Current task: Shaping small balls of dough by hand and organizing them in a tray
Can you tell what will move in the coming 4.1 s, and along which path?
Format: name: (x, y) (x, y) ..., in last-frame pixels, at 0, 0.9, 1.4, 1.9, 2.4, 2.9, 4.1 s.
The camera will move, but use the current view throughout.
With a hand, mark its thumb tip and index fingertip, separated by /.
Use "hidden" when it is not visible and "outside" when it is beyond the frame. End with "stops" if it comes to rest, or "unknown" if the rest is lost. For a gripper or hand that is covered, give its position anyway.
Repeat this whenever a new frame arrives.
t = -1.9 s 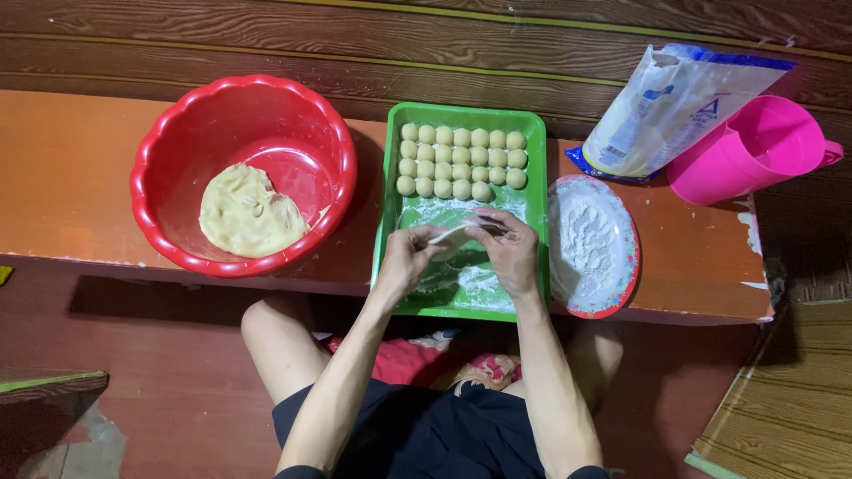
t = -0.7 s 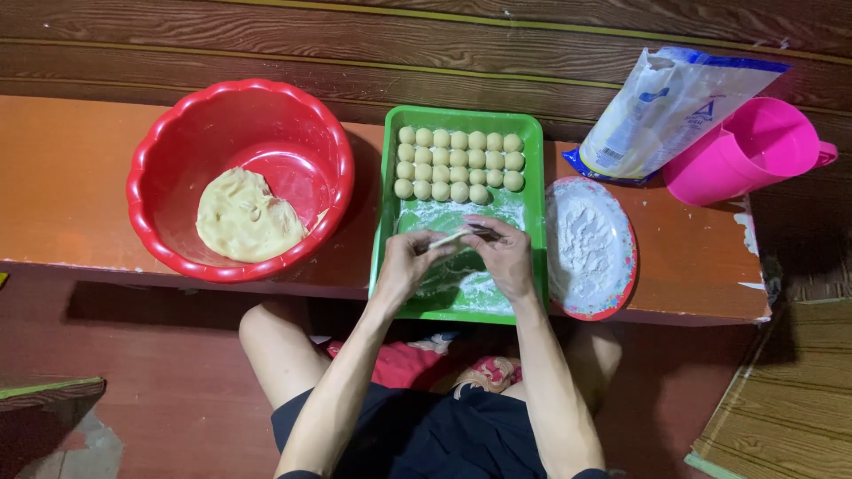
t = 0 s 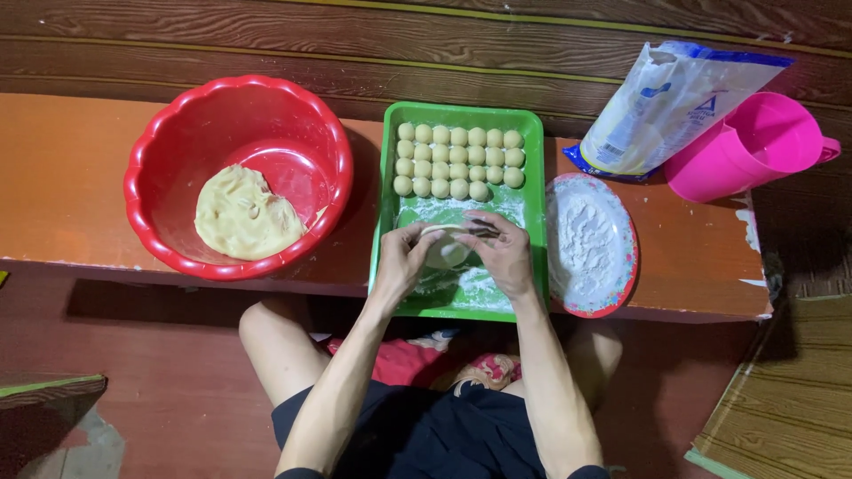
left hand: (443, 234)/(449, 231) (442, 239)/(447, 227) (448, 238)/(454, 230) (452, 243)/(451, 233) (459, 249)/(456, 233) (451, 241)/(452, 233) (447, 238)/(451, 233)

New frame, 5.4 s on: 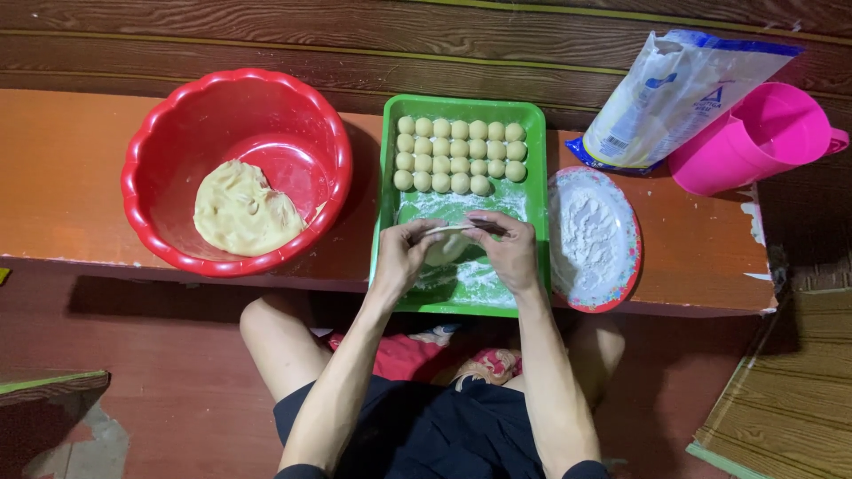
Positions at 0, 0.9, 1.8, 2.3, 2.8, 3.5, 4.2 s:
small piece of pale dough: (447, 243) (446, 242) (473, 241) (466, 239) (449, 232) (437, 220) (430, 229)
left hand: (446, 234)/(450, 224) (444, 224)/(451, 221) (453, 222)/(453, 218) (471, 237)/(470, 228) (407, 199)/(459, 203) (349, 203)/(434, 184) (352, 202)/(426, 178)
right hand: (461, 232)/(465, 217) (461, 227)/(458, 220) (462, 214)/(460, 209) (466, 221)/(469, 215) (446, 225)/(456, 224) (434, 260)/(436, 246) (417, 266)/(420, 262)

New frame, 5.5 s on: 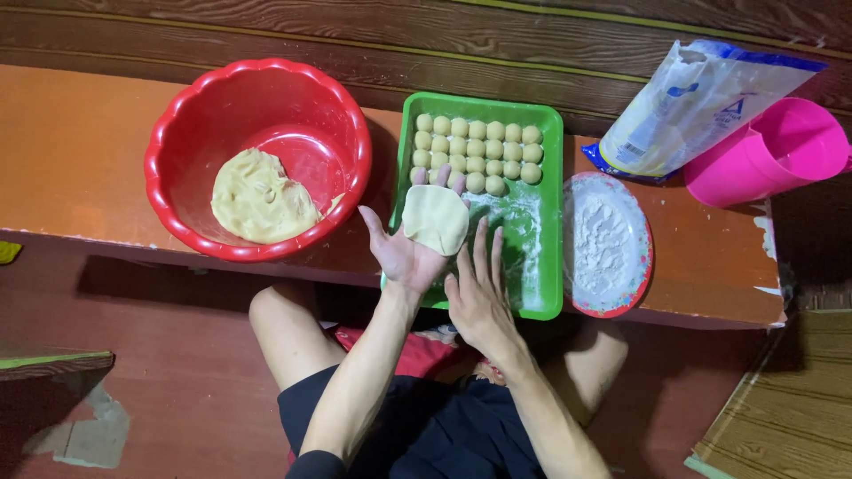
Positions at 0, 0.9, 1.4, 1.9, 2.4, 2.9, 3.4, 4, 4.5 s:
small piece of pale dough: (435, 218) (441, 220) (449, 228) (450, 232) (438, 230) (457, 247) (450, 251) (443, 234) (448, 235)
left hand: (357, 204)/(423, 168) (365, 200)/(434, 167) (374, 198)/(451, 170) (385, 196)/(457, 172) (379, 197)/(451, 177) (395, 200)/(481, 204) (391, 198)/(479, 202) (378, 202)/(454, 186) (364, 203)/(448, 177)
right hand: (448, 279)/(460, 243) (486, 250)/(488, 195) (471, 227)/(479, 193) (470, 220)/(475, 210) (435, 260)/(443, 219) (460, 218)/(457, 192) (445, 255)/(437, 224) (410, 248)/(446, 248) (443, 237)/(465, 233)

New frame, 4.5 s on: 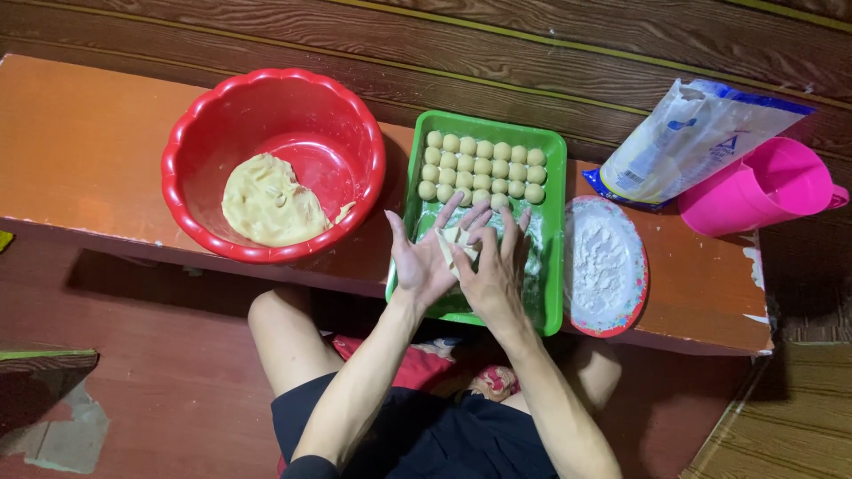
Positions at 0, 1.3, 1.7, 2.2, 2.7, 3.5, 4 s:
right hand: (452, 249)/(473, 247) (447, 238)/(484, 218) (456, 284)/(460, 260) (455, 258)/(465, 237) (443, 262)/(494, 211) (471, 255)/(507, 221) (455, 253)/(507, 217)

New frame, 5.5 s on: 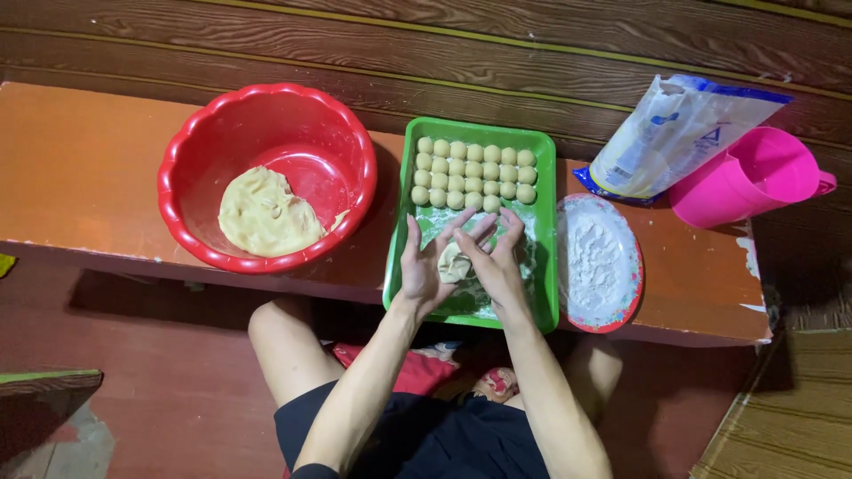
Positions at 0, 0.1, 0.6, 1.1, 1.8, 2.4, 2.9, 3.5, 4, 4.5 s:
left hand: (401, 218)/(472, 205) (397, 216)/(469, 203) (395, 220)/(472, 206) (375, 224)/(454, 202) (368, 219)/(441, 200) (374, 222)/(455, 202) (377, 223)/(454, 199) (388, 216)/(453, 202) (403, 216)/(456, 208) (384, 215)/(461, 207)
right hand: (447, 233)/(496, 211) (442, 238)/(491, 212) (439, 254)/(493, 217) (436, 250)/(483, 218) (429, 276)/(470, 226) (437, 253)/(480, 215) (434, 256)/(476, 220) (448, 234)/(481, 220) (433, 254)/(483, 220) (452, 258)/(505, 220)

